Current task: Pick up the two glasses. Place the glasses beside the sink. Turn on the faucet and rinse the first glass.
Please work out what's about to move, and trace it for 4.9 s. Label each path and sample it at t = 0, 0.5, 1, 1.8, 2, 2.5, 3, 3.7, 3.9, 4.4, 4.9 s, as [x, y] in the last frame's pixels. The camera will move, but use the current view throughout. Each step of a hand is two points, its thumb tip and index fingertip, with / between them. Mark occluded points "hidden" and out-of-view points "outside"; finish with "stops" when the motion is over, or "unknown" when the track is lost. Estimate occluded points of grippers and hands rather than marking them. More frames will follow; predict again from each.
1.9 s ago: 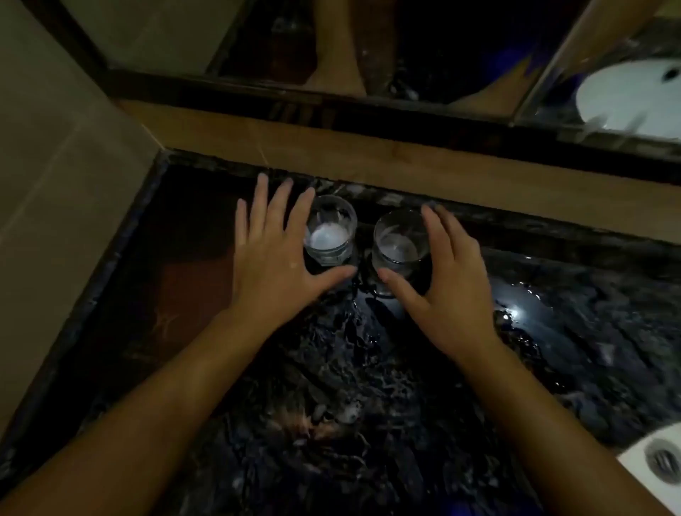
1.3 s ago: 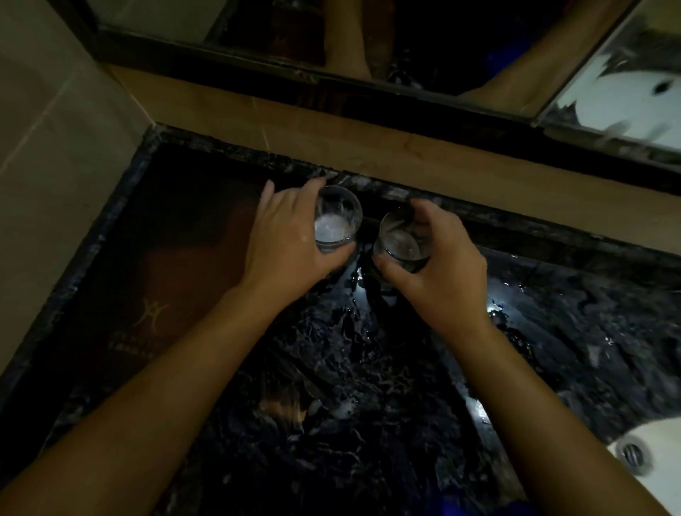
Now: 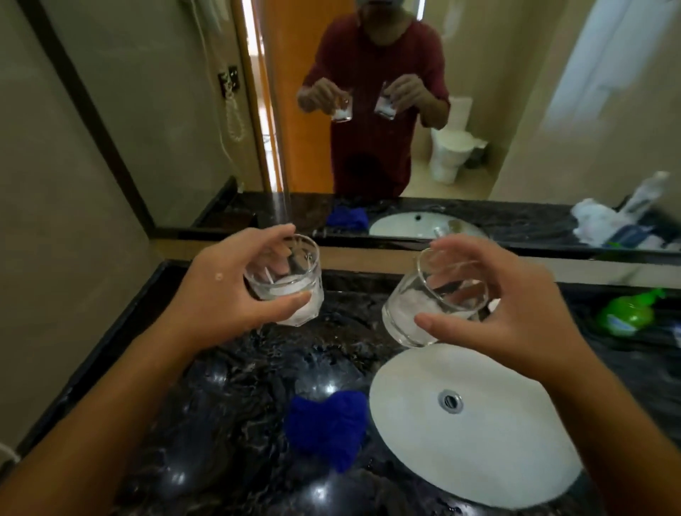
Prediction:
clear drinking glass: [287, 279] [449, 359] [553, 473] outside outside outside outside outside outside outside hidden
clear drinking glass: [432, 297] outside outside outside outside outside outside [596, 497] [538, 421] [466, 371] [465, 357]
left hand: [309, 298]/[295, 226] [485, 394]/[471, 292] outside/[559, 423] outside/[497, 498] outside/[499, 501] outside/[508, 500] outside/[596, 493] outside/[569, 462] [569, 445]/[522, 403] [492, 383]/[457, 361] [484, 370]/[459, 345]
right hand: [418, 322]/[431, 244] outside outside outside/[603, 507] outside/[597, 515] outside/[595, 505] outside/[663, 497] outside/[662, 501] [622, 489]/[617, 453] [479, 305]/[477, 284] [483, 284]/[473, 275]

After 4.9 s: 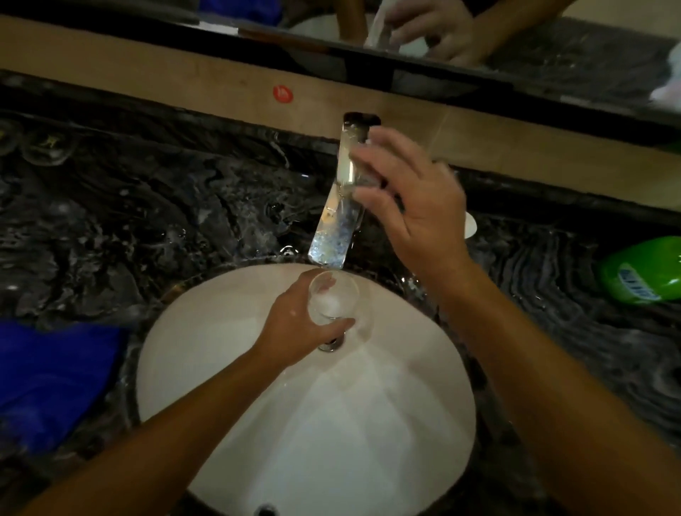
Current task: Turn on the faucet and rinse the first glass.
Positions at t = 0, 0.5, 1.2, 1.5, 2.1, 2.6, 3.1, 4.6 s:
clear drinking glass: [333, 298] [325, 297] [316, 307] [311, 303] [316, 299] [313, 311] [316, 297] [320, 318]
left hand: [354, 325]/[332, 275] [345, 317]/[324, 279] [334, 323]/[324, 282] [298, 280]/[316, 286] [297, 278]/[309, 281] [304, 292]/[325, 304] [305, 281]/[321, 288] [318, 283]/[324, 288]
right hand: [361, 171]/[361, 144] [350, 302]/[341, 293] [315, 281]/[312, 299] [330, 287]/[317, 293] [330, 281]/[315, 298] [300, 330]/[296, 313] [338, 304]/[342, 299] [312, 316]/[313, 321]

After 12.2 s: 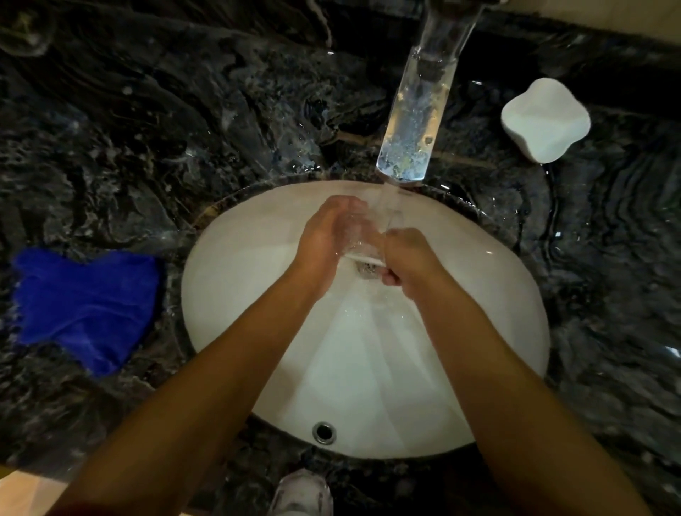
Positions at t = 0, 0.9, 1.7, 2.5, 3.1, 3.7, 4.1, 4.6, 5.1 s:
clear drinking glass: [365, 238] [364, 239] [375, 235] [366, 238] [382, 255] [372, 227] [369, 231] [369, 253] [367, 263]
left hand: [348, 214]/[363, 215] [349, 211]/[365, 225] [355, 202]/[368, 207] [358, 217]/[358, 230] [365, 230]/[370, 249] [348, 202]/[362, 208] [344, 207]/[363, 220] [377, 204]/[400, 244] [373, 216]/[400, 240]
right hand: [354, 233]/[364, 248] [365, 271]/[364, 255] [376, 213]/[358, 222] [366, 220]/[377, 223] [361, 238]/[381, 226] [374, 238]/[365, 235] [374, 219]/[388, 209] [384, 217]/[383, 212] [368, 212]/[355, 203]

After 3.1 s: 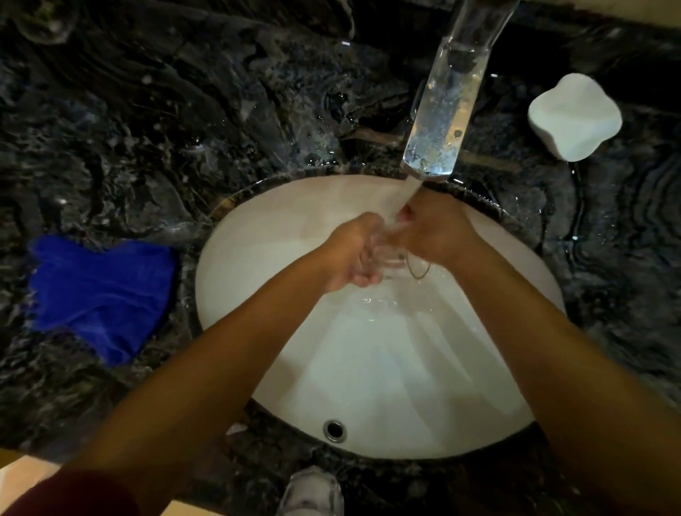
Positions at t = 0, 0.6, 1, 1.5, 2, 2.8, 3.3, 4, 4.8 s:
clear drinking glass: [397, 252] [388, 223] [385, 226] [384, 250] [383, 259] [391, 227] [386, 237] [386, 222] [369, 273]
left hand: [381, 226]/[385, 246] [365, 196]/[378, 203] [360, 202]/[379, 216] [394, 199]/[416, 241] [390, 211]/[416, 236] [374, 194]/[392, 221] [379, 194]/[366, 209] [414, 238]/[393, 212] [374, 223]/[400, 260]
right hand: [376, 233]/[397, 222] [390, 234]/[381, 231] [392, 214]/[405, 206] [401, 212]/[399, 208] [386, 207]/[372, 198] [419, 191]/[391, 210] [402, 206]/[401, 218] [415, 216]/[388, 232] [394, 217]/[378, 245]

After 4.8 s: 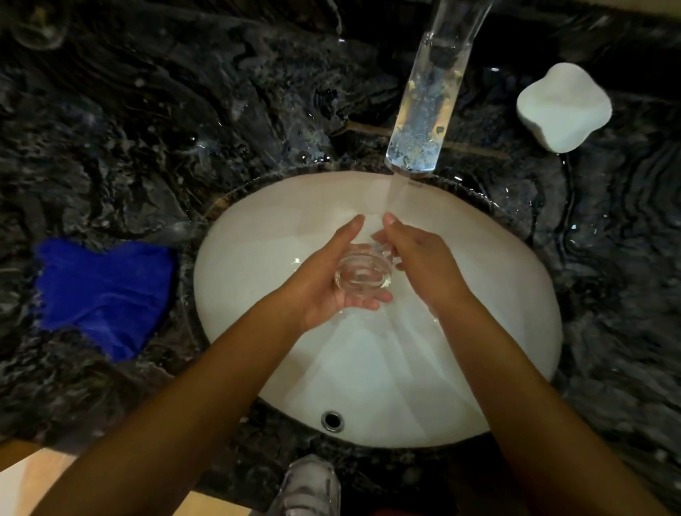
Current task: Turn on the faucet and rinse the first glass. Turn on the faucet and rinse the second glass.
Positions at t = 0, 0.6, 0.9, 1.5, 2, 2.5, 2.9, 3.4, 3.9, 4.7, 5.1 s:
clear drinking glass: [309, 488] [309, 488] [309, 488] [309, 488] [319, 477] [328, 463] [360, 385] [393, 245] [380, 243] [377, 212] [380, 226]
clear drinking glass: [364, 269] [317, 292] [268, 354] [117, 494] [141, 485] [144, 495] [120, 483] stops
left hand: [367, 220]/[394, 256] [340, 337]/[307, 249] [310, 406]/[248, 312] outside/[98, 458] outside/[118, 455] outside/[127, 446] outside/[319, 388] [434, 289]/[393, 221] [401, 228]/[378, 208] [365, 199]/[392, 215] [375, 199]/[406, 226]
right hand: [387, 214]/[373, 242] [357, 322]/[349, 262] [345, 386]/[323, 329] outside/[266, 504] outside/[266, 500] outside/[285, 488] [333, 476]/[360, 398] [425, 260]/[419, 228] [399, 218]/[388, 222] [351, 236]/[356, 213] [386, 186]/[392, 198]

